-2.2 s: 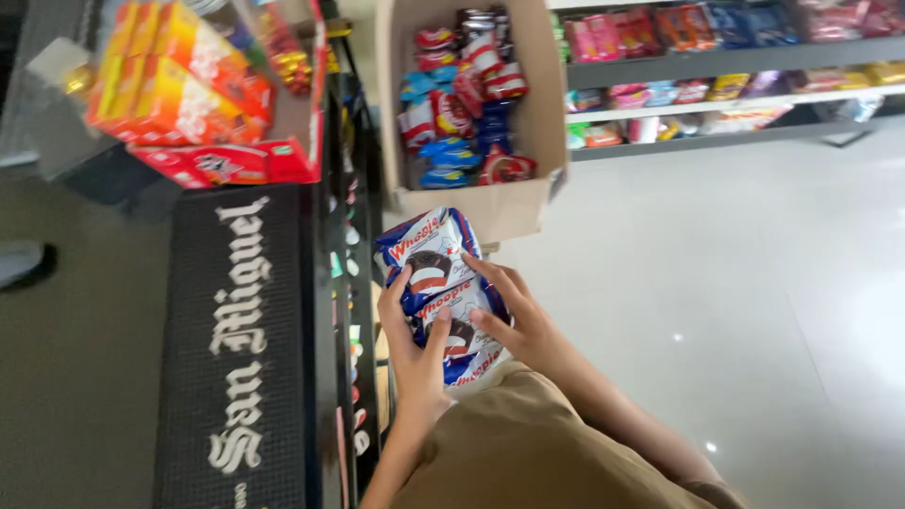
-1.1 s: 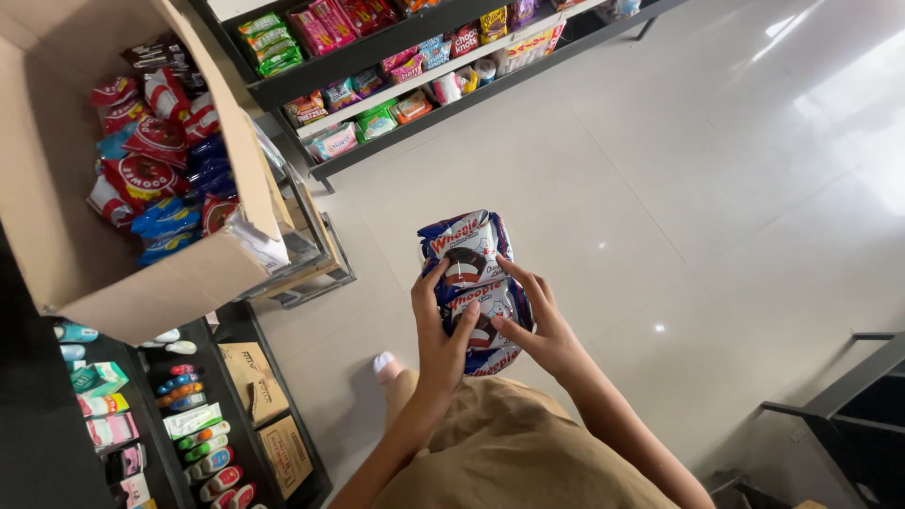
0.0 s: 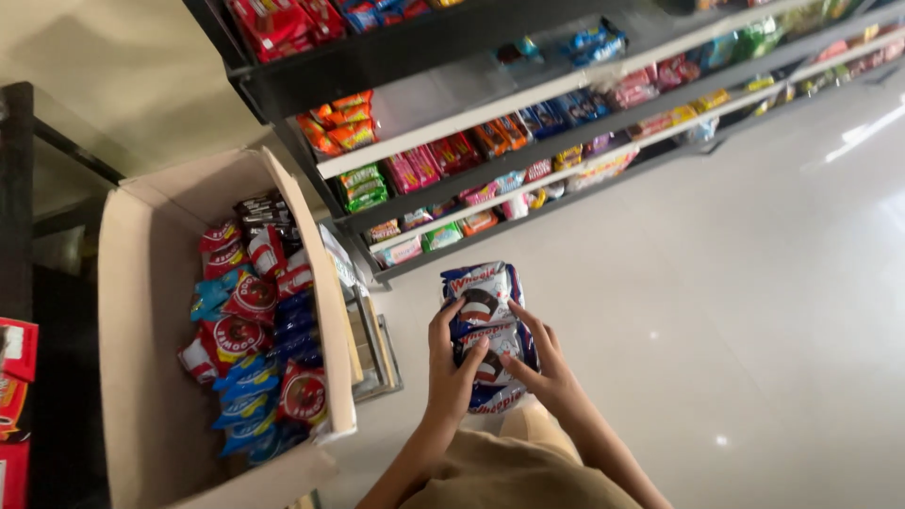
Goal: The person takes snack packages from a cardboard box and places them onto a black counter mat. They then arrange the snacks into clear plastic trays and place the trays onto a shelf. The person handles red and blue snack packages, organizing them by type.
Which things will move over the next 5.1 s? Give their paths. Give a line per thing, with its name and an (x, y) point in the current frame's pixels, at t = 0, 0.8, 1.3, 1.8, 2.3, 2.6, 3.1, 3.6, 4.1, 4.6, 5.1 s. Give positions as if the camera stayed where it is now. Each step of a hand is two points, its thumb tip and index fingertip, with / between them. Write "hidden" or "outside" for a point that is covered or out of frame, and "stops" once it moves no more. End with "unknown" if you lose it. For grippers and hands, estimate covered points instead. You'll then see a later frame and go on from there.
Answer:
tray of blue and white Whoopie packs: (485, 336) (502, 259) (484, 256) (454, 220) (457, 222) (455, 226) (505, 256) (612, 309) (701, 336) (722, 313) (637, 211)
left hand: (485, 337)/(460, 301) (510, 264)/(469, 248) (487, 259)/(449, 242) (468, 240)/(428, 215) (475, 244)/(440, 216) (470, 244)/(432, 218) (512, 270)/(482, 239) (619, 327)/(590, 285) (709, 356)/(679, 309) (731, 329)/(702, 285) (637, 221)/(609, 188)
right hand: (503, 359)/(513, 307) (531, 270)/(505, 228) (511, 269)/(492, 229) (504, 250)/(486, 204) (506, 246)/(490, 209) (505, 255)/(490, 216) (543, 287)/(540, 243) (645, 348)/(644, 301) (733, 377)/(732, 328) (753, 348)/(752, 304) (659, 237)/(663, 196)

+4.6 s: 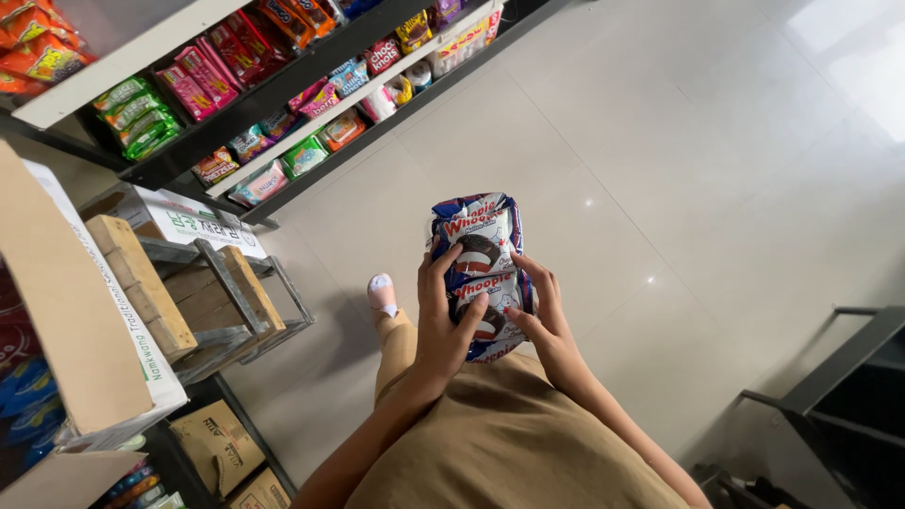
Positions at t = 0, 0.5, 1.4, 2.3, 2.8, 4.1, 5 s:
tray of blue and white Whoopie packs: (479, 276) (382, 161) outside outside outside outside outside
left hand: (486, 295)/(455, 247) (382, 173)/(345, 133) outside outside outside (295, 13)/outside (293, 36)/outside
right hand: (510, 312)/(515, 256) (414, 189)/(411, 134) outside outside outside (331, 14)/outside (329, 11)/outside

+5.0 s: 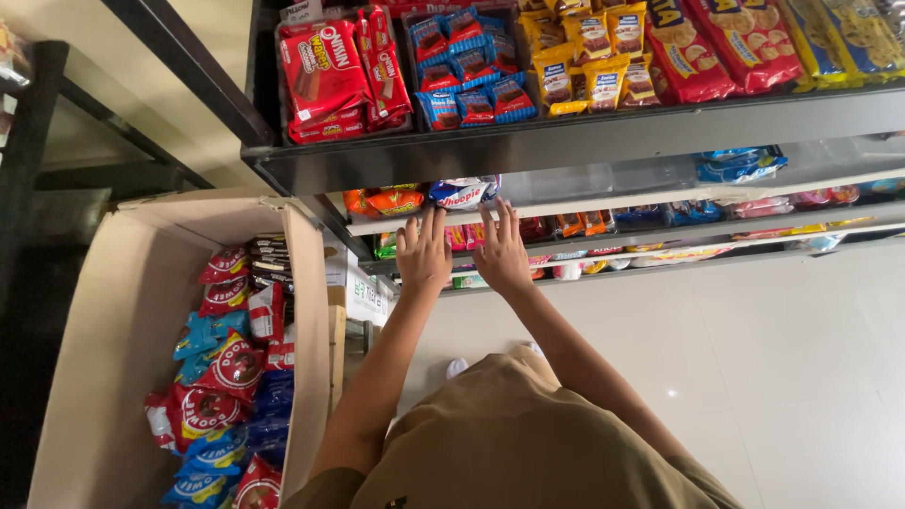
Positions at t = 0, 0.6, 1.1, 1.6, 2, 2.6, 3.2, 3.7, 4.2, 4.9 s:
clear plastic tray: (543, 188) (543, 188) (580, 184) (561, 245) (488, 408) (214, 414) outside outside outside outside
left hand: (442, 243)/(437, 208) (532, 258)/(533, 233) (576, 212)/(572, 190) (550, 301)/(559, 296) (464, 406)/(469, 404) outside outside outside outside outside
right hand: (478, 246)/(484, 204) (544, 258)/(544, 222) (634, 249)/(637, 214) (602, 273)/(608, 256) (511, 397)/(507, 389) (331, 434)/(313, 436) outside outside outside (261, 450)/(285, 398)

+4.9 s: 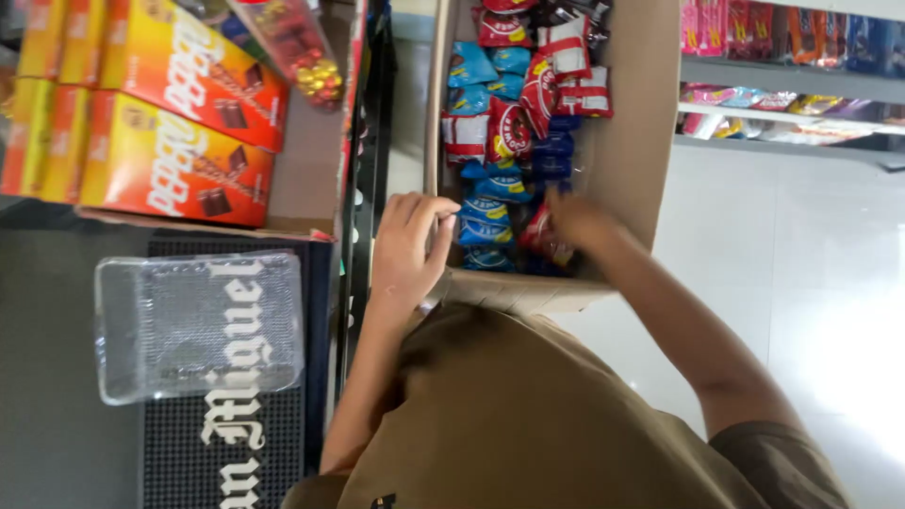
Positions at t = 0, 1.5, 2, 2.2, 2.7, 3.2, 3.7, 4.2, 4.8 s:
red Doowee snack pack: (544, 235) (330, 327) outside outside outside outside stops
red Doowee snack pack: (465, 137) (412, 201) (219, 427) (166, 508) outside outside stops
red Doowee snack pack: (509, 131) (509, 131) (509, 131) (509, 131) (509, 131) (509, 131) (509, 131) (545, 138) (549, 229)
red Doowee snack pack: (540, 96) (540, 96) (540, 96) (540, 96) (540, 96) (540, 96) (540, 96) (540, 96) (561, 169)
left hand: (450, 219)/(452, 211) (321, 342)/(289, 345) outside outside outside (316, 421)/(303, 429) (511, 199)/(514, 190) (548, 100)/(511, 87) (582, 172)/(549, 157)
right hand: (542, 240)/(554, 194) (434, 139)/(384, 166) (250, 417)/(214, 400) (158, 490)/(115, 451) (213, 506)/outside (359, 386)/(318, 404) (641, 188)/(627, 180) (686, 107)/(676, 100) (580, 224)/(574, 129)

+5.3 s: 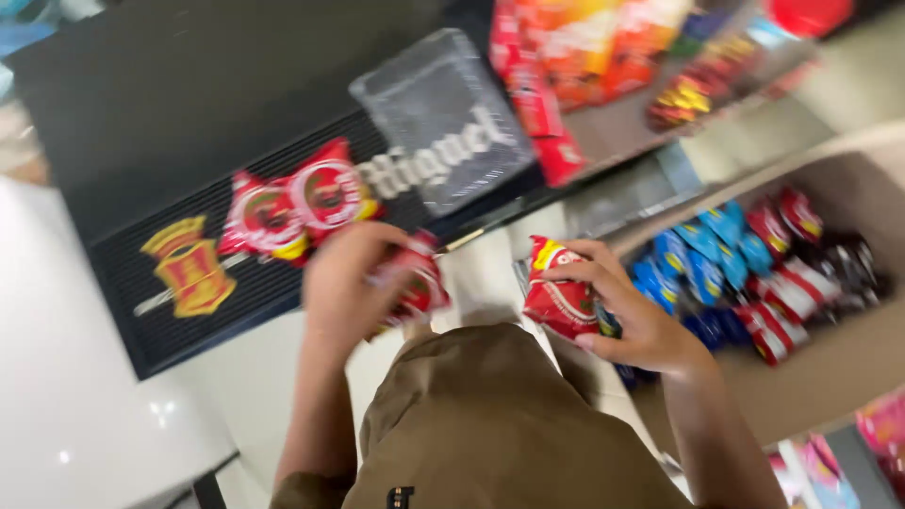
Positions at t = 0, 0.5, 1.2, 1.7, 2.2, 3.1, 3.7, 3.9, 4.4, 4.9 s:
red Doowee snack pack: (407, 279) (209, 262) (210, 250) (219, 302) stops
red Doowee snack pack: (563, 291) (375, 175) (269, 159) (272, 188) stops
red Doowee snack pack: (797, 290) (797, 290) (797, 290) (797, 290) (797, 290) (797, 290) (797, 290) (797, 290) (797, 290) (783, 320)
red Doowee snack pack: (772, 329) (772, 329) (772, 329) (772, 329) (772, 329) (772, 329) (772, 329) (772, 329) (772, 329) (778, 372)
left hand: (413, 263)/(402, 245) (150, 239)/(151, 246) (181, 227)/(154, 209) (427, 253)/(425, 228) (733, 373)/(778, 356) (713, 358)/(731, 352) (748, 445)/(720, 419) (734, 446)/(706, 414) (771, 424)/(737, 383) (782, 393)/(758, 353)
right hand: (577, 342)/(548, 274) (335, 222)/(315, 152) (239, 206)/(227, 138) (500, 285)/(496, 235) (757, 430)/(777, 406) (735, 428)/(736, 413) (797, 481)/(792, 469) (862, 464)/(866, 456) (865, 332)/(875, 302) (821, 385)/(798, 338)

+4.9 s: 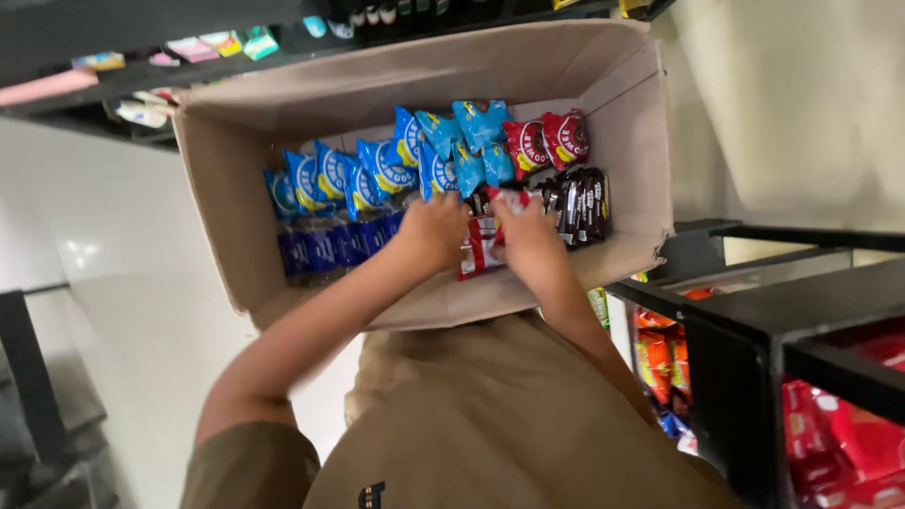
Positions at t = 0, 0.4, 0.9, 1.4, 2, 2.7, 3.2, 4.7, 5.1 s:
red Doowee snack pack: (511, 204) (519, 185) (393, 207) (113, 223) outside outside outside hidden hidden
red Doowee snack pack: (478, 246) (466, 240) (171, 285) (13, 315) outside outside outside hidden hidden
left hand: (463, 260)/(455, 219) (450, 278)/(475, 217) (110, 314)/(115, 234) outside outside outside outside (294, 366)/(302, 357) (351, 303)/(356, 276)
right hand: (502, 260)/(494, 210) (500, 210)/(515, 166) (348, 247)/(349, 191) outside outside outside outside (339, 399)/(336, 393) (426, 292)/(432, 281)

